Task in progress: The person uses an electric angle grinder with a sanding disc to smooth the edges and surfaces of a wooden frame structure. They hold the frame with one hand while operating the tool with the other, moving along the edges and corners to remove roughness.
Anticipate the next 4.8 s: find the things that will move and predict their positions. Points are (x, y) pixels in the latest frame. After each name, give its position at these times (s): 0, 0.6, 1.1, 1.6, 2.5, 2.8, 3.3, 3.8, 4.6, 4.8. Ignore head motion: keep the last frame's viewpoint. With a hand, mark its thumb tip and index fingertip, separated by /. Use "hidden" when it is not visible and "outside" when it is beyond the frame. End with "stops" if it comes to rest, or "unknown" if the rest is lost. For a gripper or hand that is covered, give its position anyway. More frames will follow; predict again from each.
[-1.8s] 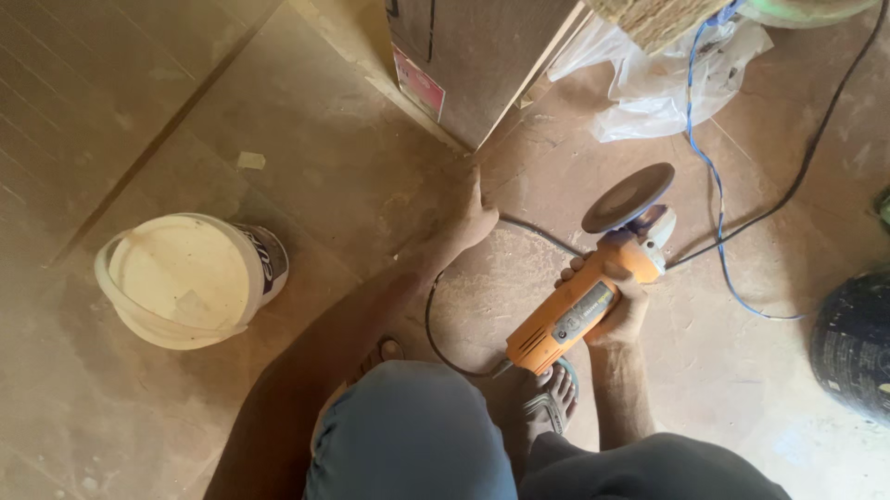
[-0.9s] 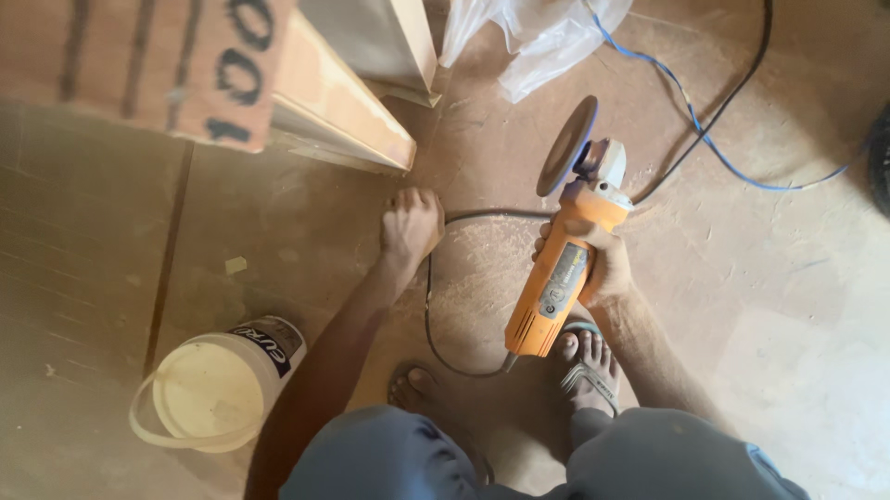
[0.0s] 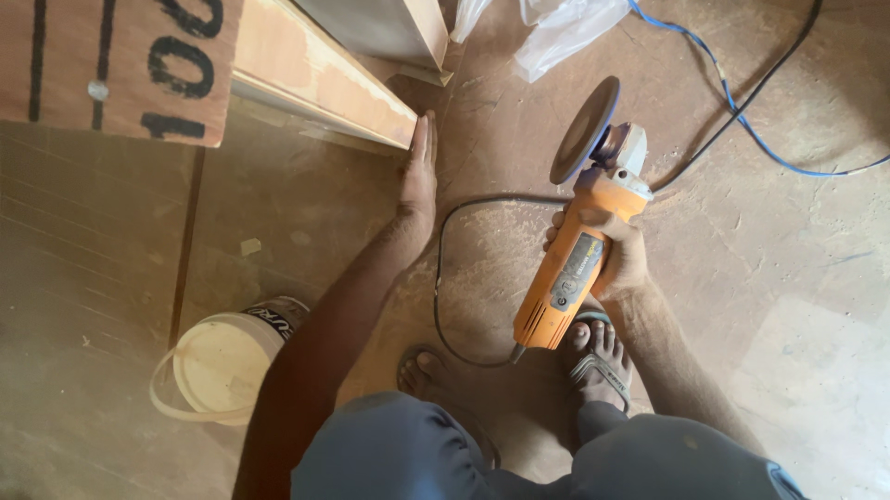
orange angle grinder with sanding disc: (587, 231) (505, 219) (497, 218) (489, 214) (476, 209) (470, 208) stops
left hand: (408, 168)/(431, 128) (512, 285)/(487, 242) (507, 281)/(476, 248) (498, 280)/(471, 247) (473, 278)/(466, 249) (472, 278)/(465, 253) (473, 271)/(467, 244) (472, 280)/(466, 255) (471, 280)/(463, 254) (476, 275)/(468, 246)
right hand: (590, 219)/(571, 203) (499, 209)/(486, 199) (489, 204)/(473, 191) (481, 204)/(466, 192) (476, 195)/(466, 195) (472, 196)/(463, 191) (470, 191)/(461, 183) (470, 199)/(460, 192) stops

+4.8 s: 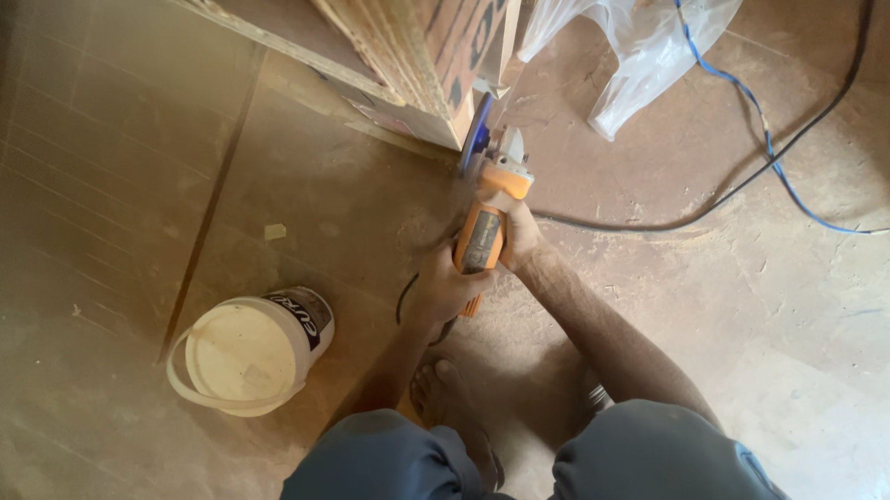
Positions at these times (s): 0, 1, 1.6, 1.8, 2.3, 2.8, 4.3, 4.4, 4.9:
orange angle grinder with sanding disc: (489, 208) (485, 212) (486, 203) (488, 208) (488, 206) (532, 231) (482, 216) (482, 215) (480, 228)
left hand: (497, 272)/(488, 243) (488, 275)/(480, 246) (494, 263)/(486, 236) (490, 279)/(485, 255) (497, 268)/(487, 245) (537, 302)/(510, 267) (483, 288)/(472, 265) (482, 291)/(470, 265) (480, 316)/(464, 271)
right hand: (488, 196)/(476, 189) (483, 202)/(475, 190) (491, 189)/(477, 179) (486, 194)/(475, 189) (486, 192)/(474, 179) (528, 224)/(516, 207) (481, 205)/(467, 198) (481, 202)/(466, 196) (475, 212)/(464, 199)

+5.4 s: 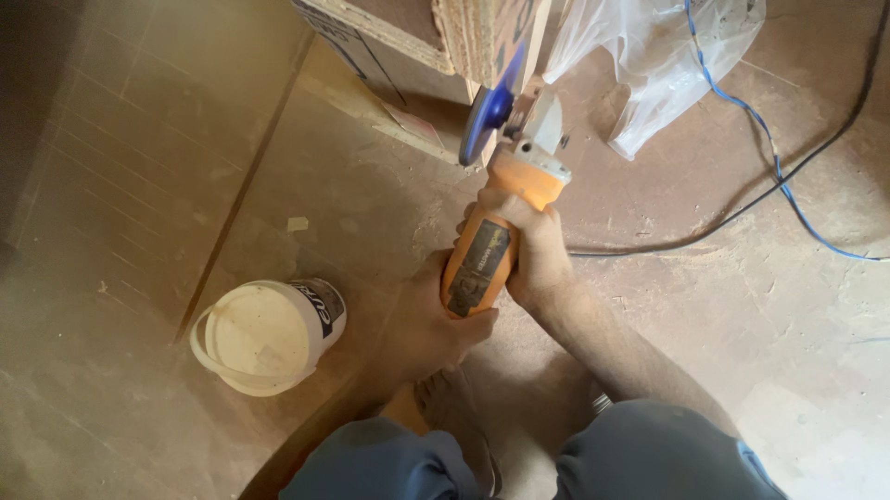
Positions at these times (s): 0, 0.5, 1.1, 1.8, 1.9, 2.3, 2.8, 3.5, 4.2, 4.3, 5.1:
orange angle grinder with sanding disc: (501, 217) (516, 197) (665, 259) (682, 262) (687, 263) (695, 265) (694, 260) (696, 248) (704, 254) (698, 256) (686, 267)
left hand: (496, 313)/(476, 262) (500, 307)/(472, 241) (573, 352)/(572, 296) (473, 214)/(488, 173) (460, 201)/(482, 157) (442, 198)/(474, 159) (471, 201)/(451, 156) (502, 184)/(500, 190) (499, 163)/(498, 170) (503, 159)/(501, 168) (546, 244)/(540, 247)
right hand: (497, 201)/(481, 188) (515, 179)/(501, 165) (678, 249)/(654, 230) (697, 248)/(674, 230) (702, 251)/(678, 232) (714, 253)/(683, 237) (711, 249)/(681, 228) (710, 234)/(679, 219) (713, 241)/(688, 219) (709, 245)/(685, 222) (694, 255)/(669, 238)

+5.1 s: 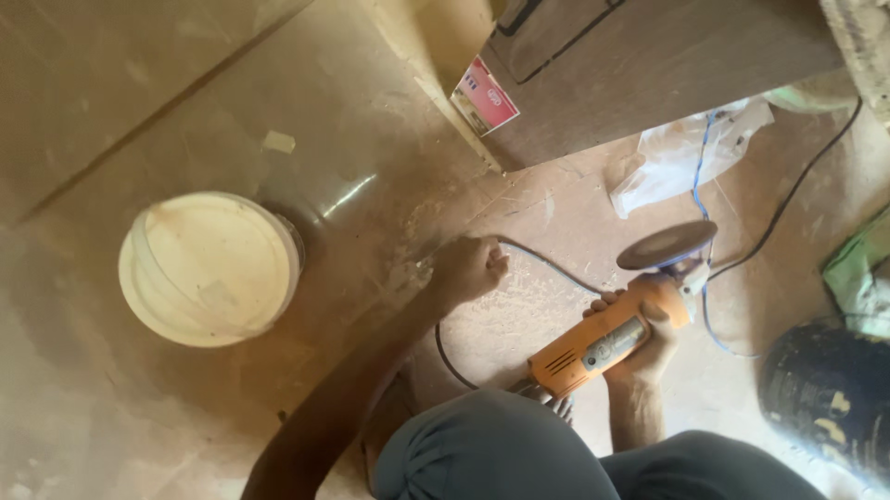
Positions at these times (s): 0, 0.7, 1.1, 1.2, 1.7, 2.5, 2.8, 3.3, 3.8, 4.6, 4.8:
orange angle grinder with sanding disc: (633, 318) (577, 331) (565, 321) (558, 311) (570, 288) (541, 284) (536, 275) (543, 270) (568, 270) (592, 283) (608, 278)
left hand: (504, 264)/(496, 265) (515, 335)/(505, 342) (521, 378)/(518, 352) (526, 376)/(521, 346) (503, 359)/(517, 295) (514, 359)/(500, 304) (517, 337)/(503, 303) (524, 333)/(512, 302) (547, 333)/(530, 292) (555, 363)/(540, 299) (565, 367)/(551, 299)
right hand: (648, 309)/(622, 291) (589, 321)/(571, 298) (571, 312)/(557, 287) (563, 302)/(548, 279) (577, 284)/(560, 254) (545, 277)/(537, 255) (535, 269)/(524, 254) (544, 262)/(528, 248) (572, 261)/(554, 242) (600, 270)/(588, 244) (612, 269)/(594, 244)

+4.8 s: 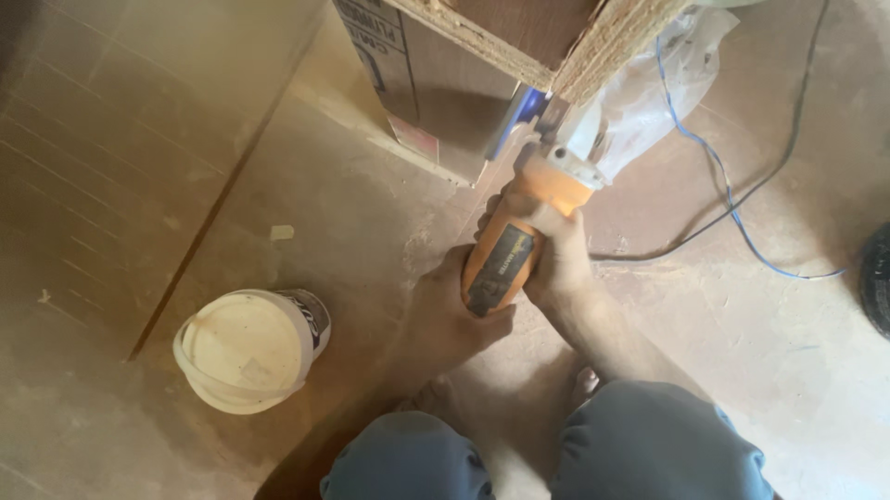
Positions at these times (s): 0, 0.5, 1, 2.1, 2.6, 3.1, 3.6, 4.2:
orange angle grinder with sanding disc: (526, 219) (515, 220) (487, 228) (496, 233) (503, 229) stops
left hand: (509, 313)/(487, 257) (504, 303)/(480, 252) (481, 295)/(468, 264) (493, 296)/(478, 257) (506, 289)/(485, 256) (510, 290)/(484, 259) (513, 285)/(488, 262) (510, 290)/(482, 257)
right hand: (520, 211)/(509, 194) (517, 210)/(503, 196) (485, 216)/(479, 204) (497, 218)/(490, 203) (503, 215)/(488, 205) (513, 213)/(498, 199) (507, 212)/(493, 201) (513, 220)/(496, 203)

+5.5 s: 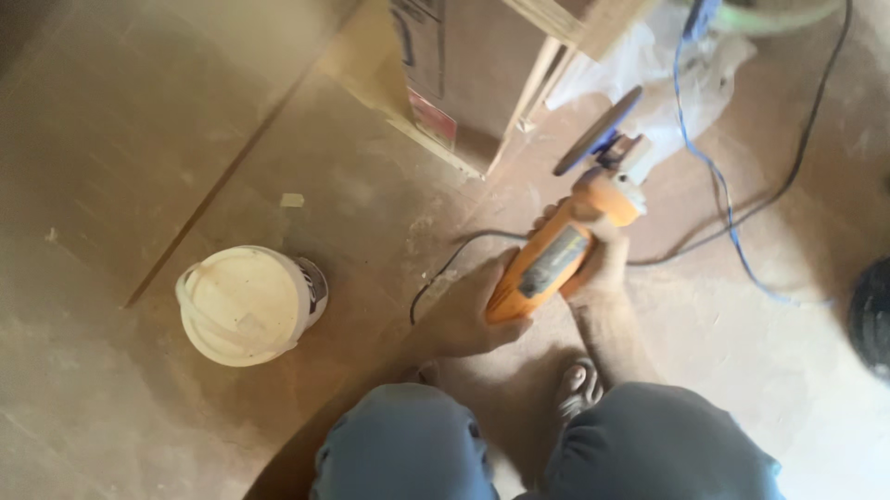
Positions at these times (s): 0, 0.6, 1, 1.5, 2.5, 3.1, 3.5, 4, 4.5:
orange angle grinder with sanding disc: (573, 225) (640, 275) (661, 283) (643, 287) (629, 287) (620, 292) (623, 286) stops
left hand: (527, 321)/(517, 250) (549, 365)/(556, 317) (514, 309)/(507, 297) (499, 289)/(496, 276) (466, 204)/(496, 173) (462, 201)/(490, 169) (454, 204)/(481, 177) (446, 210)/(472, 187) (444, 259)/(450, 241)
right hand: (584, 216)/(565, 197) (658, 266)/(627, 247) (677, 275)/(651, 263) (659, 281)/(632, 267) (641, 277)/(618, 263) (631, 282)/(608, 268) stops

